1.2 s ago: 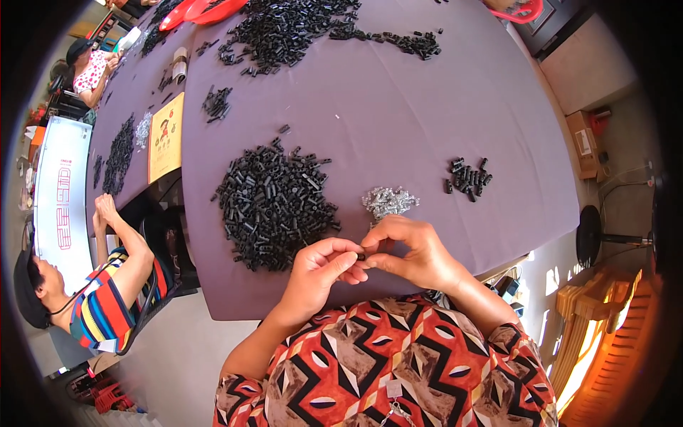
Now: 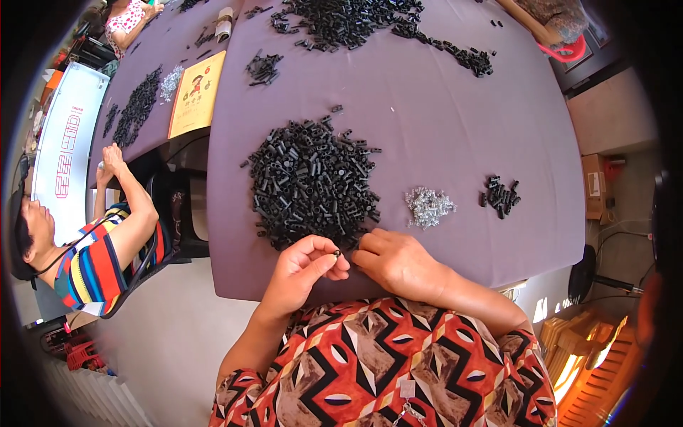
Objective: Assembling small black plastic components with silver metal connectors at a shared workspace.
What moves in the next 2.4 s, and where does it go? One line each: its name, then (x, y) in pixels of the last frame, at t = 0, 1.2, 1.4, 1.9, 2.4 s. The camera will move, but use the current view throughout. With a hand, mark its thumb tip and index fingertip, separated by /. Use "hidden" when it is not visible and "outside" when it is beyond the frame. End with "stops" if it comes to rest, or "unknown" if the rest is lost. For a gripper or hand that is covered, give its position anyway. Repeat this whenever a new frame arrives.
small black plastic housing: (337, 253) (372, 247) (371, 247) (375, 252) (384, 240)
small black plastic cap: (351, 254) (380, 250) (380, 249) hidden hidden
left hand: (332, 256)/(337, 251) (364, 249)/(369, 243) (366, 251)/(371, 244) (371, 256)/(377, 255) (375, 245)/(381, 237)
right hand: (368, 268)/(362, 259) (384, 251)/(381, 245) (385, 249)/(382, 243) (387, 258)/(384, 253) (376, 255)/(380, 214)

